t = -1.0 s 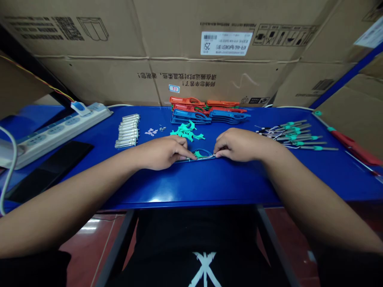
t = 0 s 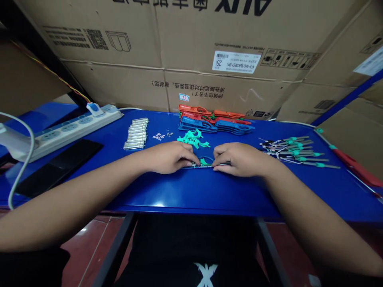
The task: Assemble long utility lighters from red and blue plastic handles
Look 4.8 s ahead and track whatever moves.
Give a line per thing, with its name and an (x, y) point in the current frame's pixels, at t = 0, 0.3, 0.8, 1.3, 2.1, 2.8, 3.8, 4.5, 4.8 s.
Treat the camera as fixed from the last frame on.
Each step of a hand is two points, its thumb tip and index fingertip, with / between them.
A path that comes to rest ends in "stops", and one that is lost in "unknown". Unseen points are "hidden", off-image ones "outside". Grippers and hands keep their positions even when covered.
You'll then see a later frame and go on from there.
blue handle cover half: (235, 127) (235, 127) (235, 127) (235, 127) (231, 125) (207, 130) (192, 164) (197, 163) (203, 163)
left hand: (192, 164)/(201, 167) (191, 165)/(201, 168) (194, 168)/(200, 167) (183, 165)/(178, 164) (185, 157)/(182, 159) (195, 151)/(200, 126) (186, 161)/(186, 161) (184, 163)/(183, 162) (193, 164)/(191, 158)
right hand: (216, 170)/(214, 171) (216, 169)/(214, 171) (231, 150)/(227, 153) (240, 134)/(237, 135) (242, 128)/(239, 127) (225, 123)/(223, 127) (199, 172)/(192, 160) (217, 154)/(217, 153) (234, 167)/(229, 160)

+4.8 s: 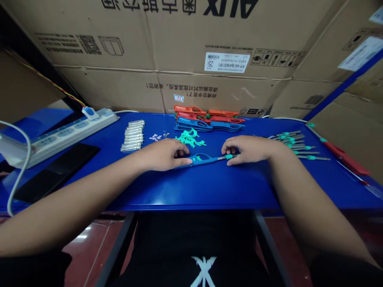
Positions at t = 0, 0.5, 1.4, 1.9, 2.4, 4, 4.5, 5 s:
blue long-nozzle lighter assembly: (205, 160) (204, 152) (192, 135) (187, 136) hidden (349, 172) (355, 180) (355, 180)
blue handle cover half: (199, 160) (199, 152) (189, 142) (192, 140) hidden (357, 178) (362, 187) (362, 187)
left hand: (191, 162)/(188, 156) (196, 158)/(197, 151) (194, 131)/(189, 134) (180, 118)/(178, 118) (192, 130)/(188, 145) (200, 202)/(197, 199) (178, 123)/(178, 122) (184, 127)/(182, 128)
right hand: (230, 164)/(226, 157) (215, 153)/(211, 154) (183, 159)/(195, 165) (190, 154)/(187, 140) unknown

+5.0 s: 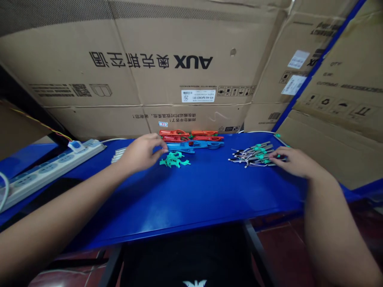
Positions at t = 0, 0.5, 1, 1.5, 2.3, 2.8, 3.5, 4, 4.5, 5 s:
blue handle base half: (183, 147) (193, 193) (192, 193) (182, 187) (181, 182) (178, 183) (175, 186) (175, 187) (176, 187) (181, 184)
metal nozzle tube with green collar and wires: (266, 163) (271, 176) (258, 184) (231, 182) (227, 180) (207, 195) (196, 186) (211, 189) (197, 187) (200, 186)
left hand: (167, 151)/(166, 152) (170, 194)/(171, 195) (169, 196)/(170, 197) (162, 197)/(161, 196) (174, 190)/(177, 177) (173, 185)/(175, 186) (173, 183)/(178, 182) (172, 183)/(178, 183) (173, 182)/(178, 183) (179, 191)/(185, 189)
right hand: (271, 158)/(269, 160) (269, 178)/(270, 178) (253, 185)/(252, 185) (205, 170)/(209, 171) (214, 177)/(213, 178) (198, 200)/(198, 197) (185, 181)/(178, 183) (185, 183)/(178, 184) (186, 184)/(179, 186) (200, 187)/(198, 189)

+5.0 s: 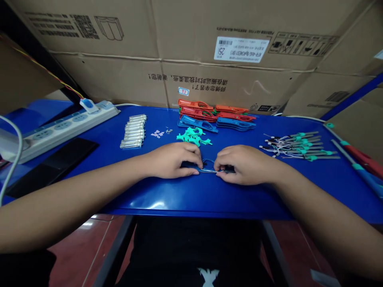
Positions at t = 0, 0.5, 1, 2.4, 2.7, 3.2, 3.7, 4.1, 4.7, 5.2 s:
blue handle base half: (203, 167) (205, 167) (205, 167) (207, 167) (207, 167) (211, 165) (211, 161) (211, 161) (205, 159) (205, 159)
metal nozzle tube with green collar and wires: (223, 171) (222, 171) (220, 171) (226, 170) (226, 171) (231, 168) (233, 164) stops
left hand: (199, 173)/(205, 172) (197, 173)/(204, 173) (197, 174)/(203, 175) (198, 176)/(204, 174) (199, 175)/(204, 174) (203, 173)/(208, 171) (204, 171)/(209, 166) (202, 169)/(209, 167) (153, 138)/(151, 138) (134, 144)/(137, 148)
right hand: (222, 173)/(220, 175) (223, 173)/(217, 175) (220, 175)/(215, 178) (226, 169)/(223, 171) (227, 170)/(225, 174) (231, 168)/(227, 171) (233, 165)/(229, 167) (232, 165)/(229, 167) (234, 161)/(228, 157) (234, 154)/(228, 151)

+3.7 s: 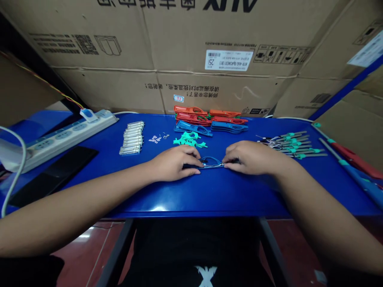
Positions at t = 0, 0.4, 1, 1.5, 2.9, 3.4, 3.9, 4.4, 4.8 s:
clear gas tank: (129, 152) (129, 152) (129, 152) (130, 153) (146, 157) (146, 157) (146, 157) hidden hidden
tiny pink plastic part: hidden hidden hidden hidden hidden hidden (151, 141) (177, 153) (183, 149)
left hand: (199, 173)/(205, 168) (198, 171)/(205, 169) (150, 143)/(149, 144) (132, 151)/(136, 154) (150, 134)/(160, 137) (146, 139)/(148, 139) (145, 144)/(147, 146) (172, 155)/(174, 157) (185, 152)/(186, 149)
right hand: (227, 166)/(224, 168) (226, 166)/(224, 169) (227, 162)/(223, 158) (227, 156)/(222, 153) (225, 162)/(219, 159) (224, 162)/(219, 160) (222, 163)/(215, 160) (176, 159)/(176, 161) (177, 155)/(177, 156)

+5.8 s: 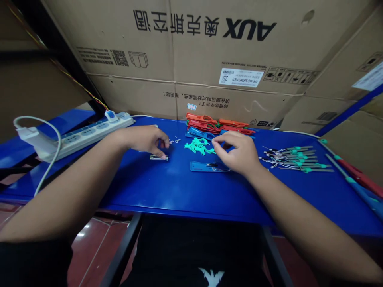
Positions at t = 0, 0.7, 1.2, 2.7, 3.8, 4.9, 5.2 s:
clear gas tank: (158, 158) (194, 157) (194, 156) (194, 168) (199, 166) stops
tiny pink plastic part: (212, 141) (205, 152) (203, 155) (200, 169) (205, 167) stops
left hand: (164, 158)/(166, 150) (197, 161)/(198, 157) (198, 160)/(198, 157) (197, 172)/(198, 171) (204, 168)/(204, 167) stops
right hand: (215, 144)/(213, 146) (208, 155)/(207, 156) (207, 157)/(204, 157) (218, 172)/(217, 168) (214, 168)/(210, 170) (213, 168)/(210, 172) (216, 168)/(214, 170)

